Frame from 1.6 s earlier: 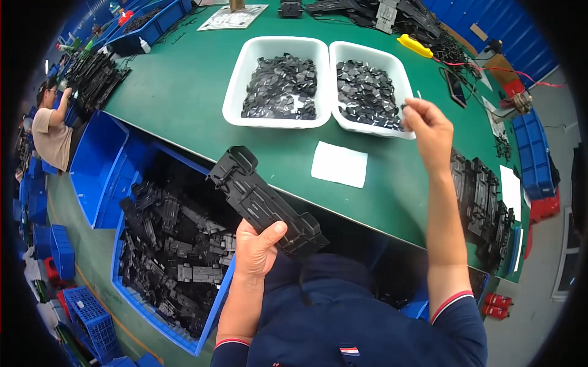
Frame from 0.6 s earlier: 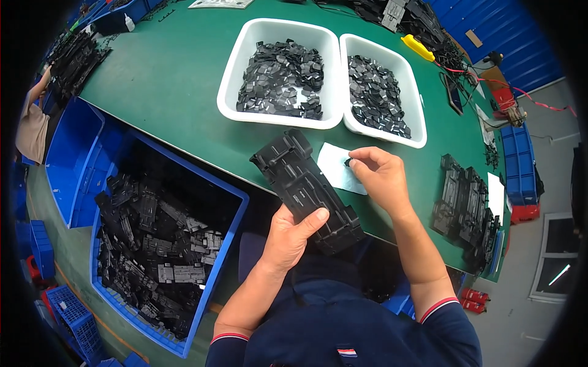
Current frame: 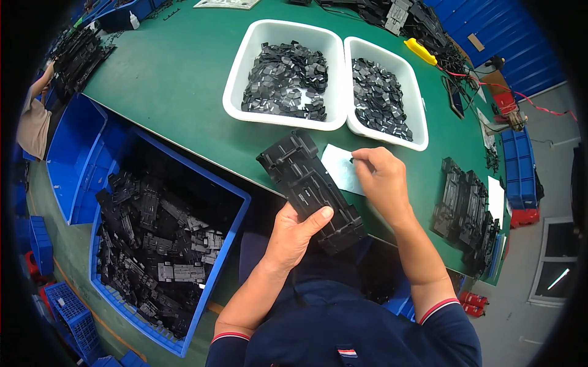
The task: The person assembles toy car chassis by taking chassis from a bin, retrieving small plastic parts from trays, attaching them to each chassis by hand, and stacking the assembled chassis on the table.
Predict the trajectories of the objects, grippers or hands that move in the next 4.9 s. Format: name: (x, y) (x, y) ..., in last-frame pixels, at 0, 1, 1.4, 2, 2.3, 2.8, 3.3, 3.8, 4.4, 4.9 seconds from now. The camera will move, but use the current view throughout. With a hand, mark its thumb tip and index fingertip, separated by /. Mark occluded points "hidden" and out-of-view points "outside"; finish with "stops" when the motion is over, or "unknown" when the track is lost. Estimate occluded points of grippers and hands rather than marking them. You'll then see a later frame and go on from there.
black toy car chassis: (311, 191) (306, 199) (303, 204) (303, 209) (297, 203) (279, 195) (276, 197) (303, 203) (316, 194) (314, 193)
small black plastic part: (352, 160) (373, 234) (368, 234) (364, 232) (357, 227) hidden hidden hidden hidden hidden
small black plastic part: hidden hidden hidden hidden hidden hidden (357, 107) (401, 162) (357, 164) (346, 163)
right hand: (360, 162)/(358, 155) (373, 238)/(380, 239) (371, 239)/(373, 238) (372, 238)/(368, 235) (365, 236)/(363, 231) (385, 127)/(384, 119) (362, 108)/(364, 105) (405, 162)/(402, 156) (363, 166)/(359, 157) (351, 163)/(349, 156)

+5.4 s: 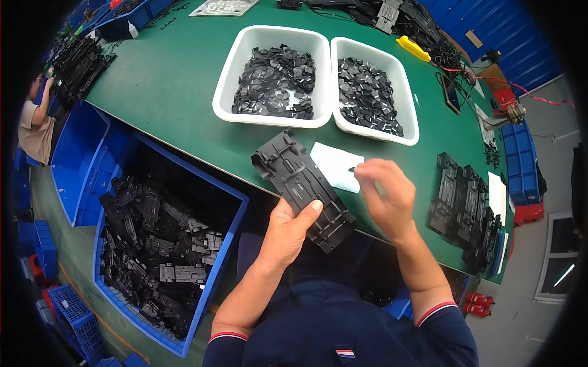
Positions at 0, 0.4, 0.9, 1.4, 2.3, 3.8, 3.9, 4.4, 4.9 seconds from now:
black toy car chassis: (303, 190) (297, 186) (301, 188) (299, 185) (299, 183) (298, 182) (297, 182) (280, 197) (263, 203)
small black plastic part: (353, 170) (363, 238) (350, 247) (345, 243) (342, 241) (340, 240) (339, 239) hidden hidden
left hand: (318, 202)/(317, 186) (321, 212)/(316, 178) (334, 217)/(326, 188) (334, 217)/(325, 192) (335, 218)/(325, 193) (334, 217)/(324, 193) (333, 215)/(323, 192) (301, 217)/(297, 192) (285, 225)/(283, 202)
right hand: (362, 175)/(361, 171) (362, 241)/(369, 240) (350, 251)/(354, 251) (347, 249)/(349, 246) (347, 245)/(347, 244) (347, 244)/(342, 242) (346, 243)/(342, 242) (347, 148)/(345, 139) (285, 99)/(287, 94)

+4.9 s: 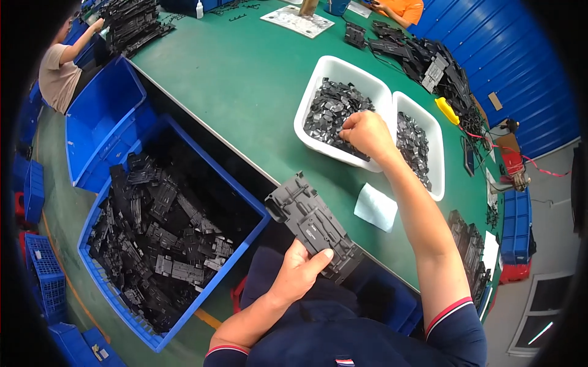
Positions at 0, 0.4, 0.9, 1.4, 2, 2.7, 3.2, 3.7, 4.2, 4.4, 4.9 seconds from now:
black toy car chassis: (312, 227) (330, 230) (354, 229) (352, 228) (353, 227) (360, 235) (372, 244) stops
small black plastic part: hidden (401, 176) (396, 213) (386, 207) (376, 202) (402, 234) (402, 246) (402, 240) stops
left hand: (330, 250)/(330, 229) (345, 247)/(344, 235) (364, 242)/(361, 228) (362, 240)/(361, 227) (363, 239)/(362, 226) (371, 253)/(372, 240) (381, 270)/(383, 258) (379, 272)/(378, 265) (376, 272)/(377, 266) stops
right hand: (343, 135)/(345, 131) (405, 174)/(405, 166) (402, 214)/(399, 209) (391, 209)/(389, 206) (381, 202)/(380, 199) (403, 239)/(408, 237) (403, 250)/(408, 252) (400, 246)/(407, 246) stops

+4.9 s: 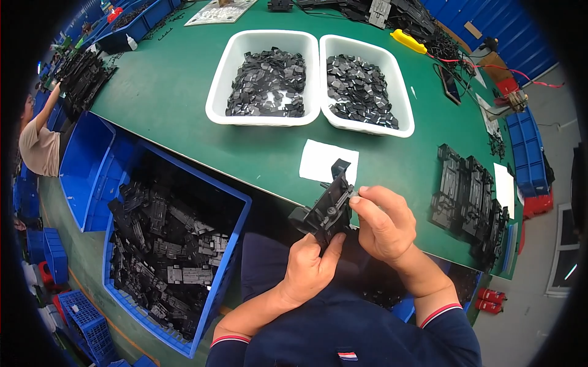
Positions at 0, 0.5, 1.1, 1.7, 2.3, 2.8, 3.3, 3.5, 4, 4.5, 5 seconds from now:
black toy car chassis: (327, 209) (328, 209) (328, 209) (320, 208) (319, 210) (317, 208) (316, 210) (315, 209) (301, 214) (267, 208) (255, 207)
small black plastic part: (353, 194) (351, 193) (352, 193) (347, 193) (346, 195) (343, 191) (341, 190) (340, 189) hidden hidden hidden
right hand: (362, 202)/(354, 200) (360, 202)/(354, 200) (362, 201)/(353, 196) (357, 204)/(348, 198) (355, 204)/(351, 194) (351, 201)/(345, 197) (353, 201)/(344, 192) (351, 201)/(342, 191) (336, 182)/(335, 165) (300, 102)/(297, 92) (287, 100)/(295, 101)

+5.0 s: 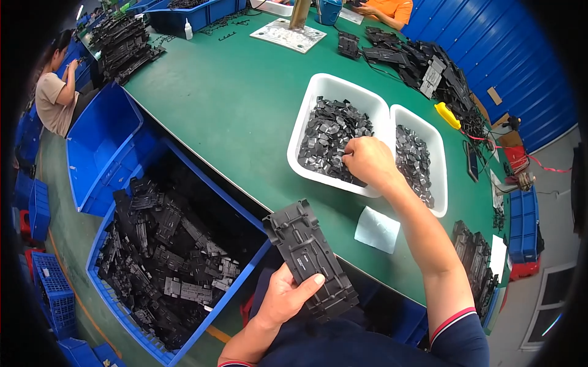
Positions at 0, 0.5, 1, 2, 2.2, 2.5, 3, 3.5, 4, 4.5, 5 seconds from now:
black toy car chassis: (311, 259) (323, 266) (318, 264) (355, 258) (354, 255) (354, 254) (353, 253) (353, 253) (370, 260) (379, 264) (378, 262)
small black plastic part: hidden hidden hidden (403, 227) (393, 225) (383, 223) (376, 221) (387, 223) (396, 275) (383, 284) (380, 286)
left hand: (321, 279)/(321, 256) (333, 284)/(333, 263) (328, 281)/(329, 263) (364, 273)/(362, 258) (363, 267)/(361, 252) (363, 264)/(362, 252) (365, 265)/(364, 253) (365, 264)/(365, 253) (377, 287)/(378, 273) (384, 299)/(383, 291) (376, 299)/(378, 289)
right hand: (348, 158)/(353, 160) (375, 155)/(372, 150) (360, 157)/(355, 157) (405, 228)/(405, 222) (395, 226)/(394, 219) (386, 224)/(386, 219) (382, 222)/(380, 218) (393, 227)/(394, 223) (398, 276)/(400, 281) (388, 290)/(391, 290) (385, 290)/(387, 292)

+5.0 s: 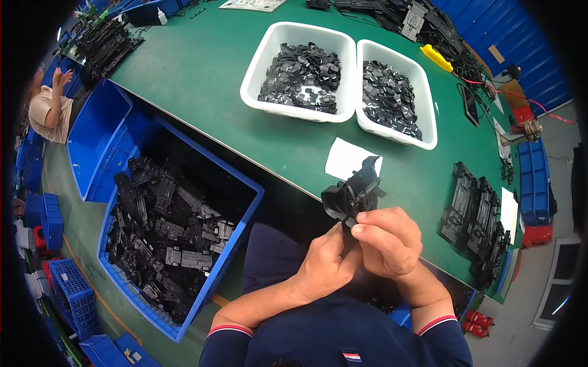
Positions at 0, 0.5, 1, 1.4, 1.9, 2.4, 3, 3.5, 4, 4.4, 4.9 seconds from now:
black toy car chassis: (353, 197) (356, 199) (360, 200) (349, 195) (340, 207) (424, 194) (463, 199) (461, 206) stops
black toy car chassis: hidden hidden hidden hidden hidden hidden hidden hidden (197, 231) (162, 234) (244, 210)
left hand: (356, 244)/(357, 231) (355, 242)/(355, 233) (353, 243)/(355, 234) (352, 240)/(352, 226) (355, 241)/(359, 222) (420, 250)/(421, 210) (226, 206)/(227, 194) (208, 236)/(187, 237) (213, 232)/(209, 232) (175, 241)/(171, 241) (208, 262)/(196, 249)
right hand: (361, 230)/(356, 226) (362, 228)/(356, 223) (363, 228)/(357, 222) (357, 225)/(352, 223) (371, 239)/(399, 215) (421, 240)/(462, 216) (462, 213)/(485, 211) (391, 217)/(397, 222) (413, 216)/(416, 221) (414, 220)/(414, 223) (281, 230)/(279, 197)

